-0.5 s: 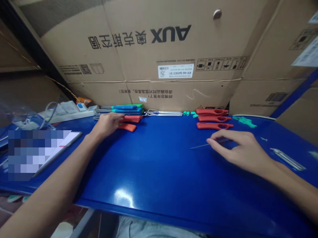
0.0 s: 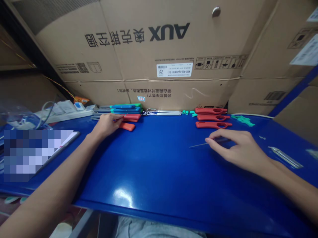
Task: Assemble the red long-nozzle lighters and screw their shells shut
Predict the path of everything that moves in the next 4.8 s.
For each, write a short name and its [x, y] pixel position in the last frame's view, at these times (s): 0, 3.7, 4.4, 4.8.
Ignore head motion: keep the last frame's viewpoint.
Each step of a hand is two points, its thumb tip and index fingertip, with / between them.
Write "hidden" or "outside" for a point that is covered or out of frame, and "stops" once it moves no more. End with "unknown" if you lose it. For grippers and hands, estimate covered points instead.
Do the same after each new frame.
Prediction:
blue long-nozzle lighter: [122, 106] [122, 106] [126, 106] [130, 107]

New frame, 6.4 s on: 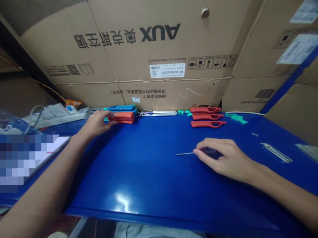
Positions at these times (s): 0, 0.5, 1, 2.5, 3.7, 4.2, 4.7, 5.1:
red long-nozzle lighter: [119, 115] [119, 115] [118, 113] [124, 128] [131, 138] stops
left hand: [115, 121]/[113, 119] [113, 119]/[113, 118] [105, 117]/[109, 117] [114, 119]/[114, 121] [116, 126]/[115, 129] [112, 121]/[113, 123] [114, 121]/[116, 122] [116, 117]/[114, 114]

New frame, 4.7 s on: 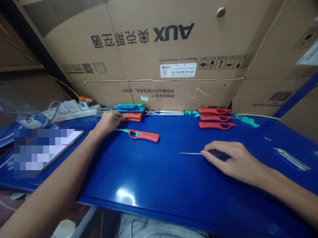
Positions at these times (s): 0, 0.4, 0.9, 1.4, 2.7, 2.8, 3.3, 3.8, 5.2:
blue long-nozzle lighter: [126, 106] [126, 106] [132, 106] [134, 105] [135, 105] [135, 105] [135, 104] [133, 106] [129, 105]
left hand: [123, 118]/[125, 119] [125, 114]/[123, 111] [130, 111]/[131, 106] [129, 109]/[133, 105] [131, 109]/[136, 104] [131, 110]/[136, 105] [129, 111]/[135, 104] [125, 110]/[131, 106] [122, 122]/[119, 121]

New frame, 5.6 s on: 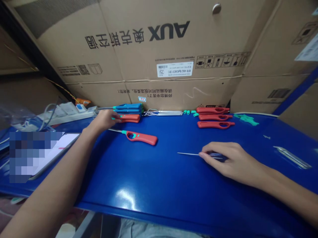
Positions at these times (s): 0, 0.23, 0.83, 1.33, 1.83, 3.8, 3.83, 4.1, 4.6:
red long-nozzle lighter: [137, 137] [137, 137] [137, 137] [120, 127] [125, 124] [126, 128] [126, 128] [126, 127] [129, 124]

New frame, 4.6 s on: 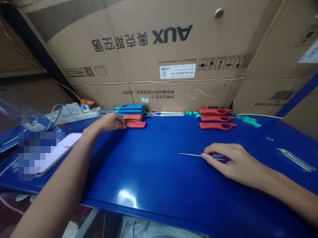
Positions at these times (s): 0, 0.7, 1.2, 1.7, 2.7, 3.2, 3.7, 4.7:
thin screwdriver with dark handle: [203, 155] [203, 156] [203, 156] [202, 156] [202, 156] [203, 154] [232, 129] [217, 136]
red long-nozzle lighter: [132, 124] [131, 124] [124, 125] [121, 124] [120, 124] [119, 124] stops
red lighter shell half: [218, 126] [218, 126] [218, 126] [218, 126] [218, 126] [218, 126] [217, 126] [180, 140]
red lighter shell half: [218, 124] [218, 124] [218, 124] [218, 124] [218, 124] [218, 124] [217, 124] [180, 136]
left hand: [126, 128]/[124, 128] [125, 128]/[124, 128] [116, 128]/[115, 128] [116, 128]/[114, 127] [118, 127]/[114, 127] [119, 123]/[113, 122] [175, 138]/[175, 136] [172, 144]/[173, 141]
right hand: [205, 154]/[204, 157] [205, 154]/[204, 157] [205, 154]/[204, 157] [204, 154]/[203, 157] [204, 155]/[203, 157] [203, 157]/[201, 156] [230, 129]/[226, 125] [214, 135]/[224, 143]

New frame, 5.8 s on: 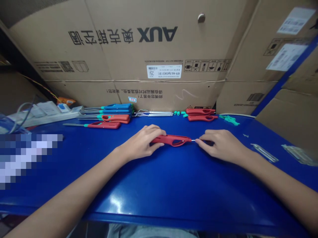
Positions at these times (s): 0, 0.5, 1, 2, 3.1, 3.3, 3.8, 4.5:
thin screwdriver with dark handle: [198, 141] [198, 144] [195, 143] [192, 142] [197, 139] [197, 138] [194, 143] [190, 145]
red lighter shell half: [171, 141] [175, 152] [167, 166] [175, 155] [184, 175] [174, 159] [172, 155] [178, 158]
red lighter shell half: [171, 138] [175, 142] [169, 148] [176, 139] [184, 134] [185, 134] [180, 142] [177, 144]
left hand: [162, 144]/[166, 137] [164, 144]/[164, 140] [151, 142]/[153, 143] [164, 158]/[166, 149] [174, 172]/[177, 164] [173, 166]/[164, 165] [169, 161]/[164, 160] [169, 159]/[166, 158]
right hand: [196, 140]/[200, 144] [195, 142]/[196, 147] [193, 144]/[196, 150] [190, 142]/[195, 146] [193, 138]/[198, 144] [195, 138]/[199, 143] [191, 144]/[194, 146] [188, 149]/[185, 145]

